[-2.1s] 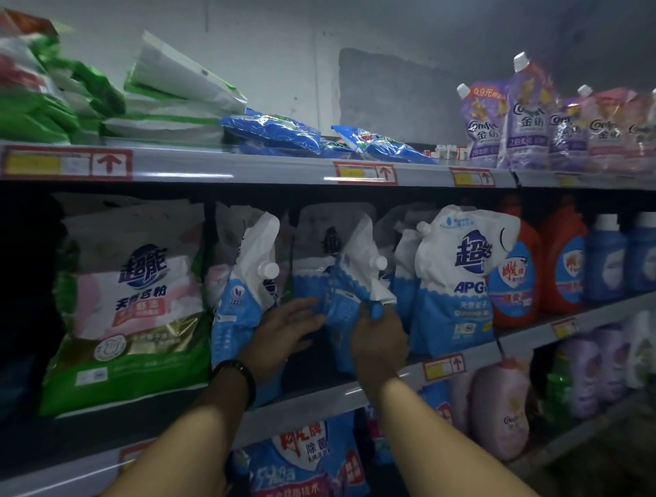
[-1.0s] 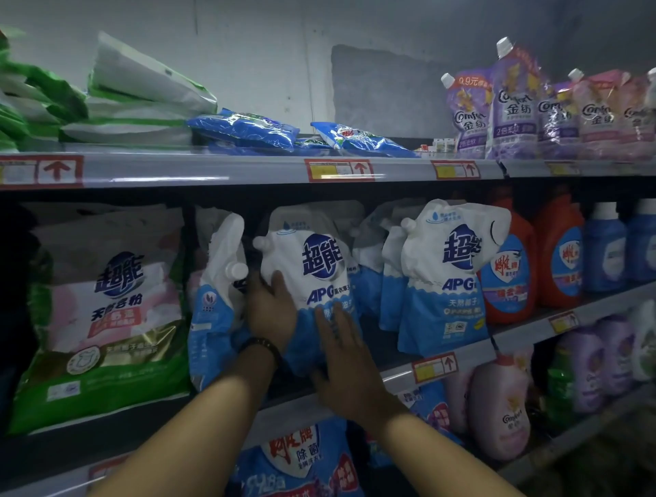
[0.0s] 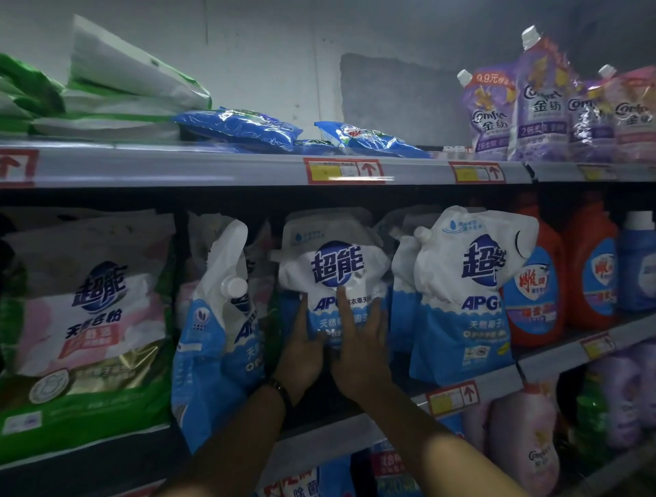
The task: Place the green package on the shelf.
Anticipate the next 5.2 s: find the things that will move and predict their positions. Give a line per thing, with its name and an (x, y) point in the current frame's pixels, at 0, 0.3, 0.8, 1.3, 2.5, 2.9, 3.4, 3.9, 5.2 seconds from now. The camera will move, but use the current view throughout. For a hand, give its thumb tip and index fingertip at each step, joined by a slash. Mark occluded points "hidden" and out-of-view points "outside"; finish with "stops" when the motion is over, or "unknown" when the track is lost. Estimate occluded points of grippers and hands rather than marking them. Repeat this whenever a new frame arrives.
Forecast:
blue and white detergent pouch: (333, 289) (333, 289) (332, 290) (287, 306) stops
blue and white detergent pouch: (218, 336) (218, 336) (218, 336) (214, 316) (334, 315) (339, 310) (350, 309) stops
green, white and pink soap powder bag: (87, 330) (87, 330) (87, 330) (87, 330) (87, 330) (87, 330) (87, 330) (80, 325) (90, 310)
left hand: (324, 330)/(317, 293) (317, 323)/(302, 293) (301, 350)/(289, 336) (237, 382)/(176, 367) (295, 366)/(292, 346) (358, 397)/(308, 335) (364, 393)/(317, 321) (120, 425)/(97, 388) (64, 431)/outside
right hand: (326, 347)/(342, 288) (315, 330)/(338, 289) (318, 352)/(338, 293) (223, 371)/(225, 372) (356, 360)/(404, 295) (356, 351)/(399, 294) (378, 350)/(409, 316) (234, 393)/(247, 379) (124, 410)/(172, 361)

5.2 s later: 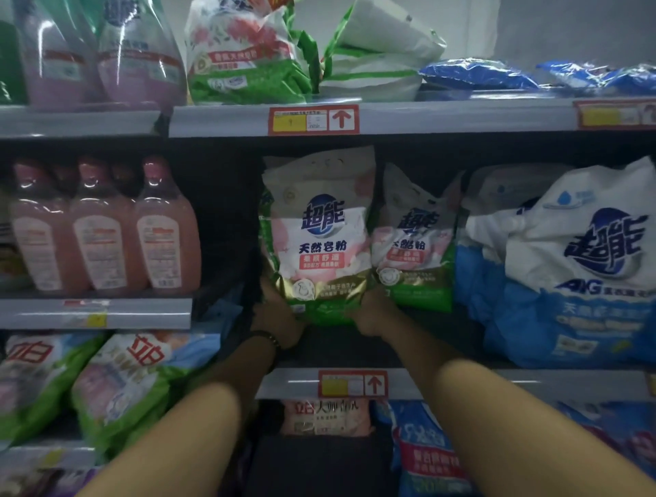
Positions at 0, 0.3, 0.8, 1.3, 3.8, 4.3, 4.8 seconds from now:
purple soap powder bag: hidden outside outside outside (143, 486) (141, 480) (149, 474)
left hand: (312, 319)/(261, 275) (297, 339)/(286, 321) outside outside outside outside outside
right hand: (343, 315)/(367, 288) (349, 335)/(356, 326) outside outside unknown

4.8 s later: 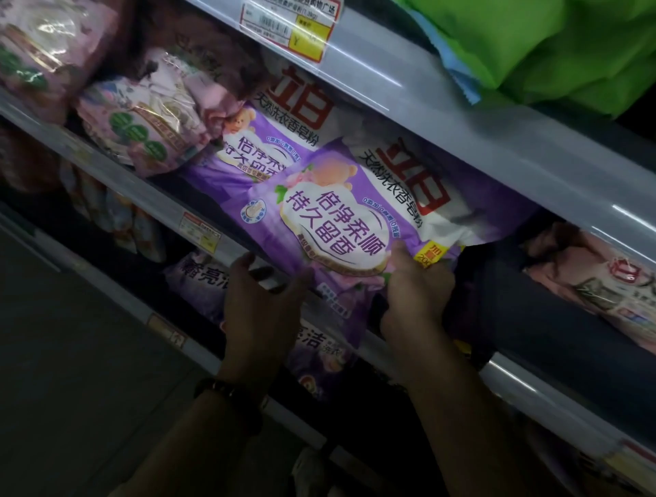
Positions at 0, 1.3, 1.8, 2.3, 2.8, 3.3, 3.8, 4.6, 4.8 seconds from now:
purple soap powder bag: (359, 210) hidden (381, 219) (376, 245) stops
green and light blue soap powder bag: (543, 46) (543, 46) (543, 46) (543, 46) outside outside outside outside outside

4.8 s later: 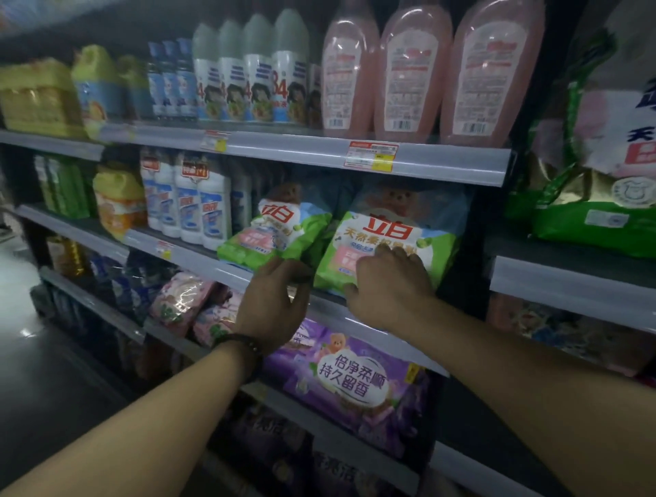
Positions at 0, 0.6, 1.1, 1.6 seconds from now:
left hand: (302, 285)/(309, 273) (269, 266)/(260, 241) (294, 259)/(276, 225) (290, 282)/(284, 266)
right hand: (347, 284)/(363, 271) (295, 231)/(301, 229) (304, 245)/(325, 225) (307, 234)/(317, 219)

